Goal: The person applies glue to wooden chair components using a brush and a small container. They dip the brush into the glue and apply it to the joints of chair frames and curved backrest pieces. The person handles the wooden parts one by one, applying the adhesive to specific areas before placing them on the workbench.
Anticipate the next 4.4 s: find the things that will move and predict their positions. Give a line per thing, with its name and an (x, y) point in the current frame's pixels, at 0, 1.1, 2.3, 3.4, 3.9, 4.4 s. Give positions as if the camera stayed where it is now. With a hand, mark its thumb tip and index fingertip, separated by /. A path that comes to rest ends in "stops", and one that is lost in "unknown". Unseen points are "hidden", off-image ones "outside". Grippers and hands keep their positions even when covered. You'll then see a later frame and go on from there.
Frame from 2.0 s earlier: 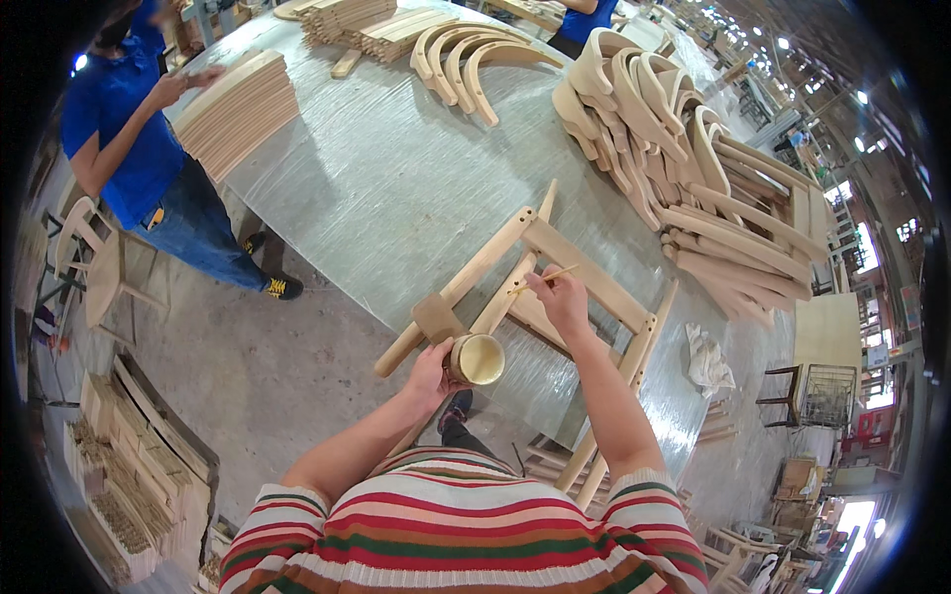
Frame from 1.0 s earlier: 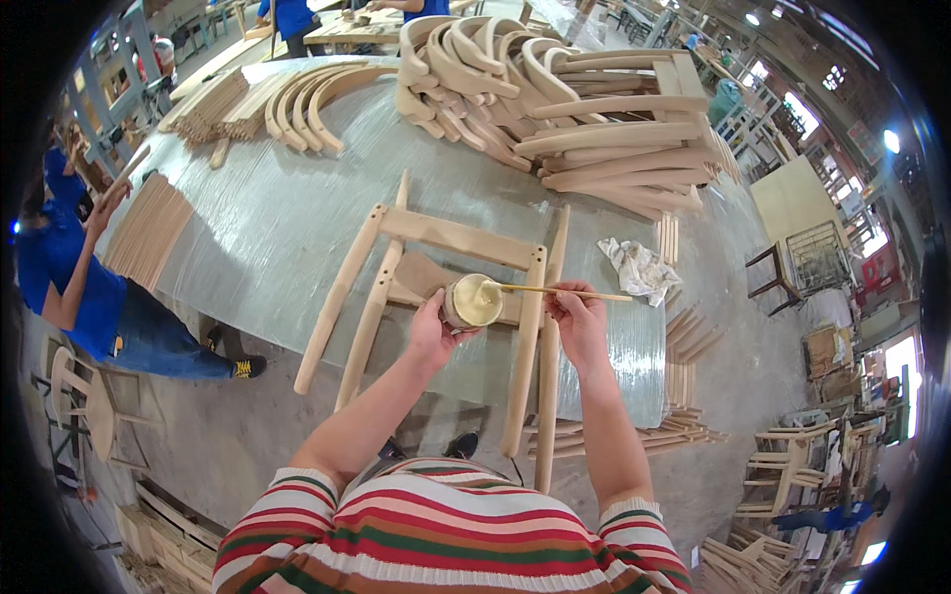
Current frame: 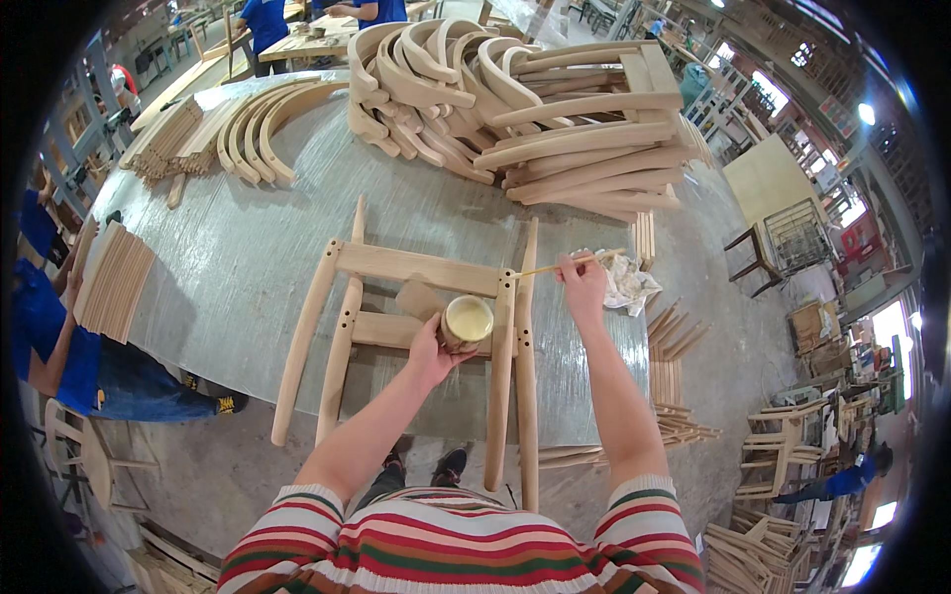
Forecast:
small glue cup with cardboard flap: (467, 322) (439, 371) (434, 367) (511, 326) (478, 344) (459, 357)
thin glue brush stick: (565, 264) (543, 245) (517, 268) (562, 338) (583, 325) (556, 323)
left hand: (439, 315)/(458, 315) (412, 361)/(436, 361) (407, 352)/(428, 352) (478, 315)/(498, 314) (447, 336)/(466, 332) (429, 351)/(449, 348)
right hand: (563, 255)/(567, 268) (525, 251)/(533, 255) (514, 272)/(523, 268) (574, 330)/(572, 339) (581, 322)/(584, 323) (550, 324)/(557, 322)

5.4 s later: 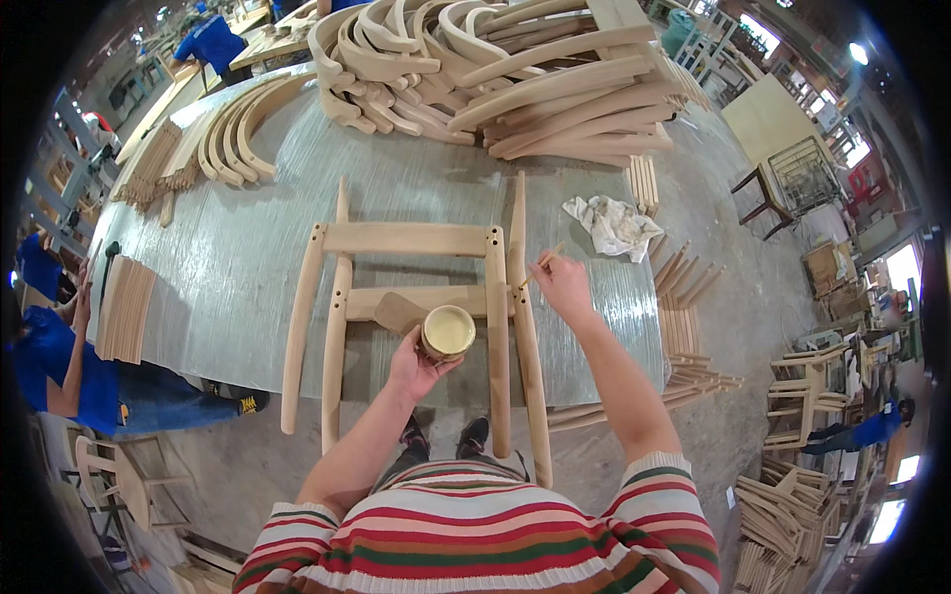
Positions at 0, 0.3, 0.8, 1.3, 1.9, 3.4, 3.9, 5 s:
small glue cup with cardboard flap: (447, 331) (447, 327) (451, 325) (575, 286) (627, 277) stops
thin glue brush stick: (535, 273) (560, 273) (543, 273) (637, 366) (627, 329) stops
U-shaped wooden chair front-leg frame: (406, 239) (406, 239) (406, 239) (406, 239) (406, 239) (201, 256) stops
H-shaped wooden chair back-leg frame: (426, 300) (426, 300) (426, 300) (426, 300) (426, 300) (206, 304) stops
H-shaped wooden chair back-leg frame: hidden hidden hidden hidden hidden hidden (636, 415) (667, 451)
left hand: (418, 328)/(440, 324) (418, 324)/(440, 319) (421, 321)/(443, 317) (553, 260)/(558, 269) (557, 244)/(549, 244) (262, 390)/(250, 371) (480, 452)/(488, 443) (514, 472)/(518, 449)
right hand: (532, 268)/(542, 272) (549, 277)/(556, 279) (535, 281)/(544, 281) (652, 380)/(645, 368) (651, 353)/(643, 341) (348, 431)/(348, 412) (577, 443)/(588, 435) (750, 436)/(739, 437)

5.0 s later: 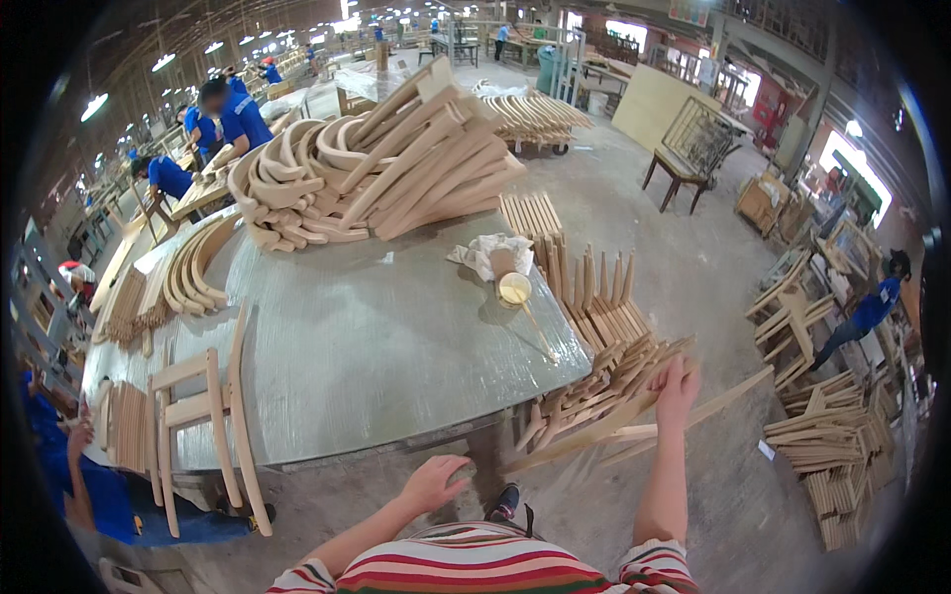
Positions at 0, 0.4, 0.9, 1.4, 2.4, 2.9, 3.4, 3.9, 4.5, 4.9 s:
thin glue brush stick: (538, 328) (538, 328) (538, 328) (538, 328) (538, 328) (538, 328) (538, 328) (538, 328) (549, 334) (566, 327)
H-shaped wooden chair back-leg frame: (632, 423) (489, 439) (390, 387) (389, 404) (368, 367) stops
U-shaped wooden chair front-leg frame: (437, 80) (437, 80) (437, 80) (434, 88) outside (173, 170) (334, 336) (339, 311) stops
left hand: (467, 480)/(464, 460) (392, 479)/(377, 471) (325, 473)/(319, 473) (296, 465)/(295, 459) (249, 182)/(211, 160) (181, 377)/(186, 372) (284, 458)/(283, 460) (288, 440)/(275, 427) (481, 290)/(484, 295) (497, 298)/(498, 303)
right hand: (679, 357)/(671, 365) (329, 176)/(362, 215) (368, 163)/(372, 172) (444, 91)/(465, 105) outside (369, 259)/(397, 222) (463, 468)/(473, 466) (486, 409)/(504, 411) (555, 328)/(544, 324) (578, 325)/(571, 325)

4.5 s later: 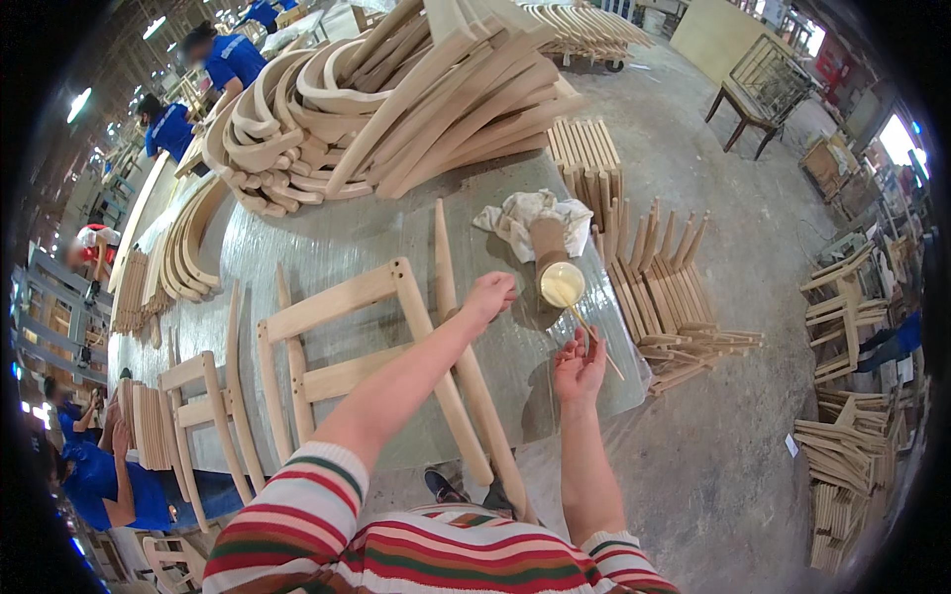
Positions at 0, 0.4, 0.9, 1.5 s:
small glue cup with cardboard flap: (560, 284) (552, 306) (324, 442) (252, 452)
thin glue brush stick: (596, 342) (623, 347) (418, 381) (301, 377)
left hand: (513, 277)/(517, 279) (533, 285)/(534, 292) (314, 413)/(345, 405) (253, 444)/(265, 426)
right hand: (605, 337)/(591, 328) (635, 352)/(626, 350) (362, 417)/(358, 411) (252, 408)/(263, 409)

